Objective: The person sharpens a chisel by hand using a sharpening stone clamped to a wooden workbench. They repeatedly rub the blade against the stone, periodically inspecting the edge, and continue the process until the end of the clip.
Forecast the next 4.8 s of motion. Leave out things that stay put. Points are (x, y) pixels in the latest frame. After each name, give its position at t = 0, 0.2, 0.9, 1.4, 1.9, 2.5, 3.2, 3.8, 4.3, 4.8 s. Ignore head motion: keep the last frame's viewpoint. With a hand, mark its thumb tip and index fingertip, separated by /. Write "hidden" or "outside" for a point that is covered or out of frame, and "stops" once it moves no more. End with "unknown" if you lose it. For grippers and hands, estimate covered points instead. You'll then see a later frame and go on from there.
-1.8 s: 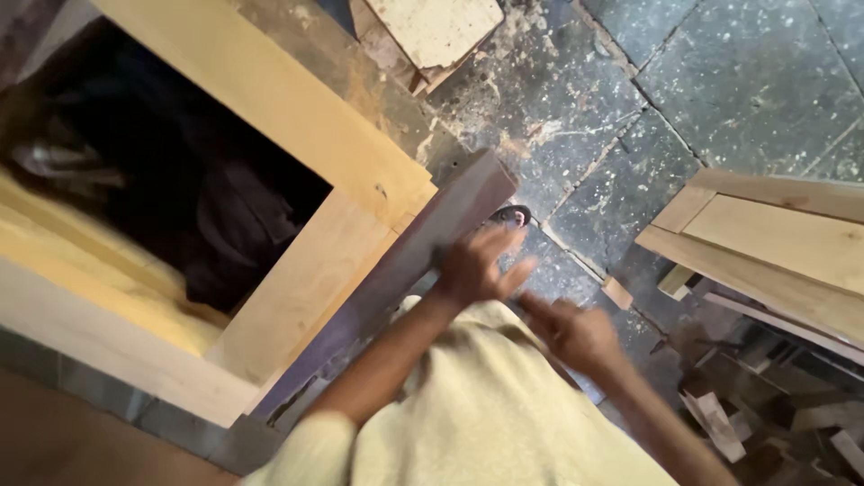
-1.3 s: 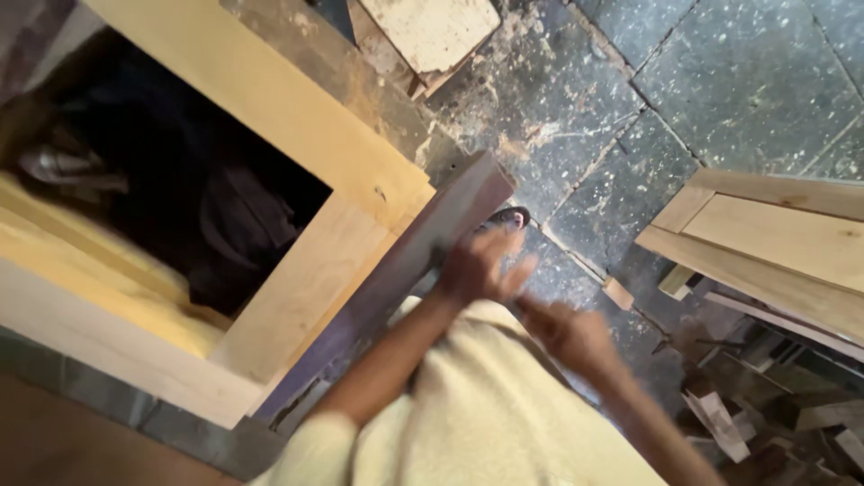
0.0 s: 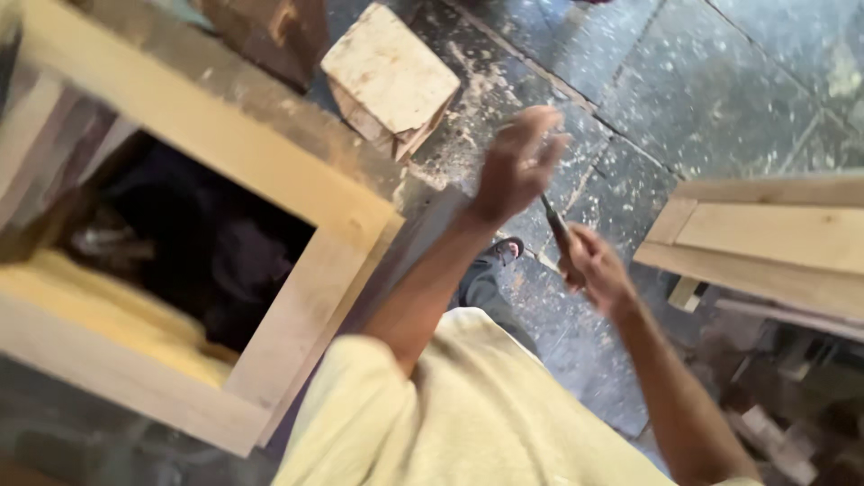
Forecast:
wide steel chisel with dark handle: (551, 216) (555, 260) (569, 286) (566, 288) (555, 282) (512, 249) (493, 284) (486, 283) (497, 280) (495, 280)
left hand: (553, 142)/(549, 122) (501, 188)/(496, 163) (594, 259)/(605, 230) (589, 260)/(603, 225) (570, 254)/(588, 231) (532, 283)/(534, 261) (511, 280)/(489, 244) (506, 252)/(488, 223) (514, 246)/(498, 218) (509, 245)/(494, 217)
right hand: (559, 244)/(552, 238) (540, 319)/(534, 296) (535, 331)/(537, 320) (531, 328)/(534, 317) (534, 322)/(541, 315) (521, 278)/(520, 266) (506, 289)/(494, 284) (509, 276)/(519, 279) stops

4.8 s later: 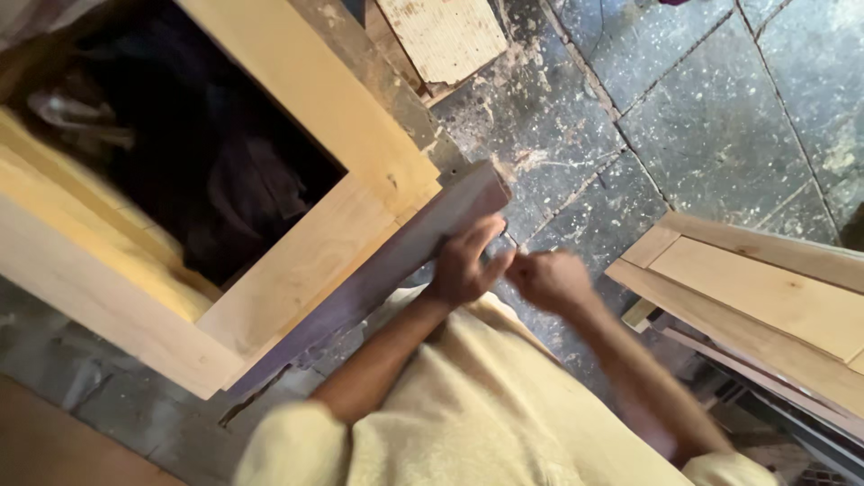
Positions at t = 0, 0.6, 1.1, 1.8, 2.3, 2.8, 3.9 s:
wide steel chisel with dark handle: (494, 262) (555, 247) (549, 269) (557, 272) (548, 271) (546, 270) (543, 263)
left hand: (524, 228)/(514, 196) (522, 183)/(515, 150) (573, 251)/(575, 221) (581, 254)/(591, 211) (563, 246)/(574, 209) (559, 244)/(569, 207) (544, 252)/(546, 217)
right hand: (511, 257)/(517, 269) (544, 270)/(538, 266) (516, 284)/(523, 301) (521, 284)/(524, 297) (516, 281)/(504, 276) (513, 283)/(505, 276) (526, 282)/(518, 274)

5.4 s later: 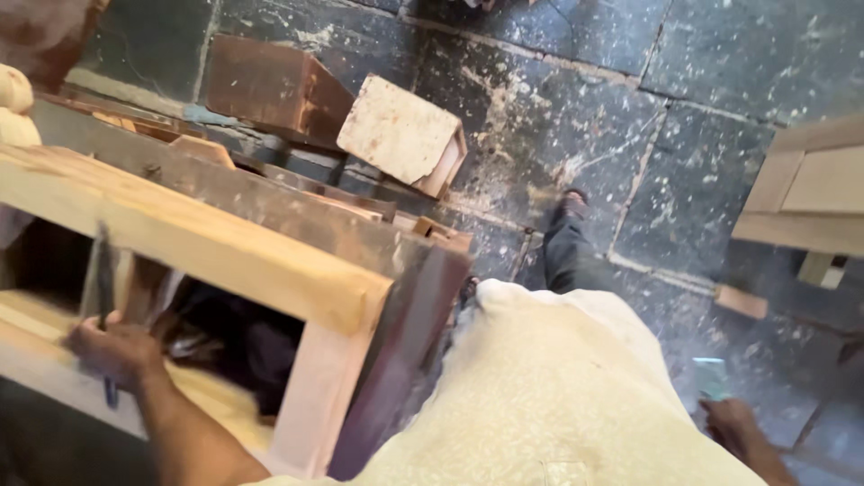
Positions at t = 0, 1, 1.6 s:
wide steel chisel with dark handle: (720, 402) outside outside
long dark metal file: (107, 313) outside outside
left hand: (114, 303)/(102, 313) outside outside
right hand: (669, 390)/(673, 382) outside outside

